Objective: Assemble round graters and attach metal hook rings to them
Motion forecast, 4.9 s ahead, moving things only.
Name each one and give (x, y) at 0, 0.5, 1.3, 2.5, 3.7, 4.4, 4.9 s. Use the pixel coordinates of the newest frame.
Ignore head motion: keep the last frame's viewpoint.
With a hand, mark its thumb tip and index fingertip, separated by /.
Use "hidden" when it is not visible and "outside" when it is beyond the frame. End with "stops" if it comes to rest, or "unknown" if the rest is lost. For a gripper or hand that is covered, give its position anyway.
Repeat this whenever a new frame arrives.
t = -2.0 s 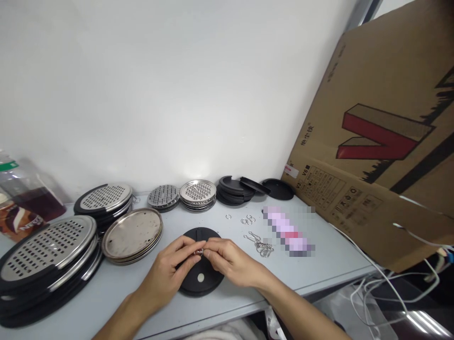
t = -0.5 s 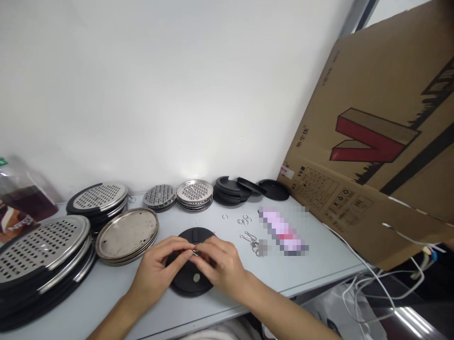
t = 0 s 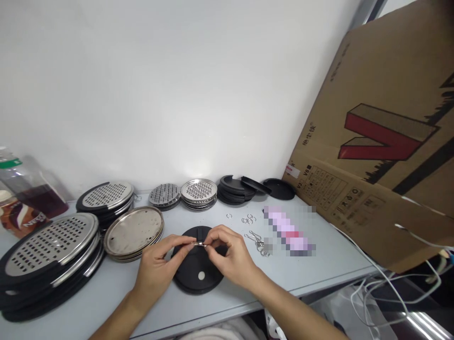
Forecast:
small metal hook with ring: (199, 244) (201, 246) (201, 227) (198, 234) (198, 237) (200, 237) (202, 236)
left hand: (191, 246)/(195, 243) (194, 248)/(198, 244) (194, 228)/(200, 228) (191, 237)/(197, 235) (191, 241)/(201, 242) (192, 242)/(205, 242) (192, 240)/(204, 236)
right hand: (208, 248)/(205, 246) (206, 248)/(202, 248) (209, 229)/(202, 229) (207, 236)/(198, 236) (206, 239)/(197, 243) (208, 239)/(202, 245) (211, 238)/(204, 239)

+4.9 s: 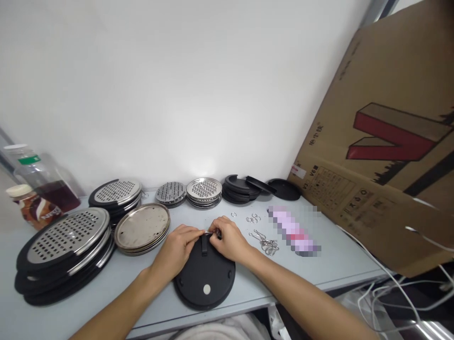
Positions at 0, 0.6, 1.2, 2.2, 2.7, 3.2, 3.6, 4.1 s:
round steel grater with black plastic back: (205, 273) (206, 270) (206, 267) (129, 177) (118, 184) (114, 187) (110, 187) (110, 187)
shallow round steel tray: (142, 226) (142, 226) (142, 226) (142, 226) (142, 226) (142, 226) (138, 221) (150, 217)
left hand: (197, 236)/(210, 233) (214, 327)/(221, 259) (204, 300)/(215, 260) (115, 161)/(117, 161) (108, 177)/(104, 175) (111, 174)/(103, 176) (163, 234)/(158, 233) (160, 228)/(161, 229)
right hand: (216, 235)/(209, 235) (217, 231)/(210, 235) (217, 225)/(216, 232) (214, 226)/(211, 227) (205, 251)/(204, 230) (204, 261)/(202, 228) (208, 267)/(207, 231) (212, 270)/(209, 230)

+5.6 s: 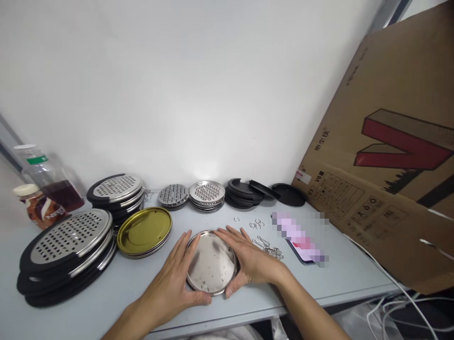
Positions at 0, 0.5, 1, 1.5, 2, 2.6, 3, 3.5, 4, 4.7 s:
small perforated steel disc: (174, 194) (174, 194) (174, 194) (174, 194) (174, 193) (206, 257) (208, 258) (210, 260) stops
left hand: (202, 295)/(198, 237) (207, 300)/(204, 249) (209, 301)/(204, 248) (192, 211)/(183, 188) (185, 198)/(172, 179) (210, 289)/(214, 245) (212, 275)/(218, 247) (212, 271)/(218, 250) (211, 272)/(214, 243) (210, 270)/(212, 241)
right hand: (229, 303)/(215, 232) (228, 300)/(214, 240) (228, 297)/(214, 242) unknown

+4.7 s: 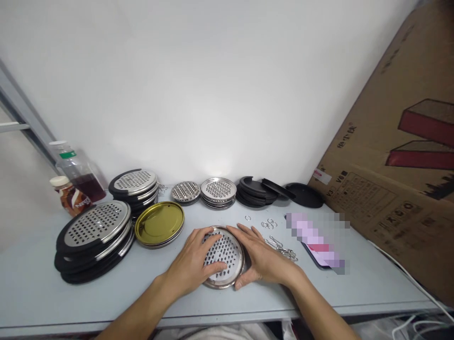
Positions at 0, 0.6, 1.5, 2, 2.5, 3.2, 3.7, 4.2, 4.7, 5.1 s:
perforated steel grater lid: (218, 188) (218, 188) (222, 182) (222, 226) (220, 251) (217, 253) stops
left hand: (222, 265)/(223, 237) (213, 224)/(211, 204) (211, 190)/(209, 189) (199, 237)/(197, 227) (203, 262)/(193, 260) (201, 265)/(195, 249) (208, 294)/(215, 242) (209, 298)/(216, 242) (209, 288)/(215, 241) (207, 290)/(215, 241)
right hand: (237, 288)/(227, 227) (237, 287)/(227, 227) (234, 256)/(241, 209) (247, 225)/(246, 211) (237, 240)/(232, 233) (231, 266)/(230, 232) (236, 294)/(225, 232) stops

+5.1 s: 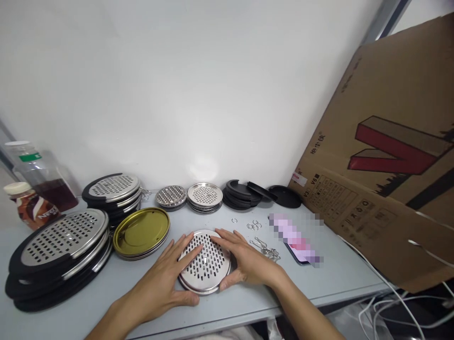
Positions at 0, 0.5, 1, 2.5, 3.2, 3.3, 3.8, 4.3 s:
black plastic grater holder: (261, 191) (261, 191) (261, 191) (257, 241) (226, 257) (225, 259) (220, 258) (216, 258)
right hand: (222, 297)/(212, 236) (222, 295)/(212, 236) (251, 208)/(246, 197) (267, 225)/(262, 213) (238, 284)/(235, 230) (236, 291)/(234, 230) (221, 299)/(222, 230) (227, 286)/(225, 231)

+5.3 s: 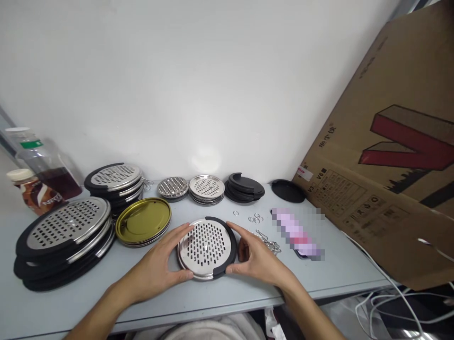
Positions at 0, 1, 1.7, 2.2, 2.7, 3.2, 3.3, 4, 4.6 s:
perforated steel grater lid: (205, 246) (210, 230) hidden hidden hidden hidden hidden hidden hidden
black plastic grater holder: (214, 247) (217, 238) (207, 246) (206, 250) stops
left hand: (190, 270)/(194, 227) (188, 256)/(184, 216) (184, 251)/(194, 231) (183, 254)/(194, 232) stops
right hand: (227, 272)/(227, 223) (232, 248)/(229, 228) (229, 247)/(226, 235) (228, 250)/(225, 240) (227, 249)/(224, 241) (231, 245)/(228, 232) (245, 235)/(241, 225) (253, 238)/(238, 233) (255, 235)/(241, 231)

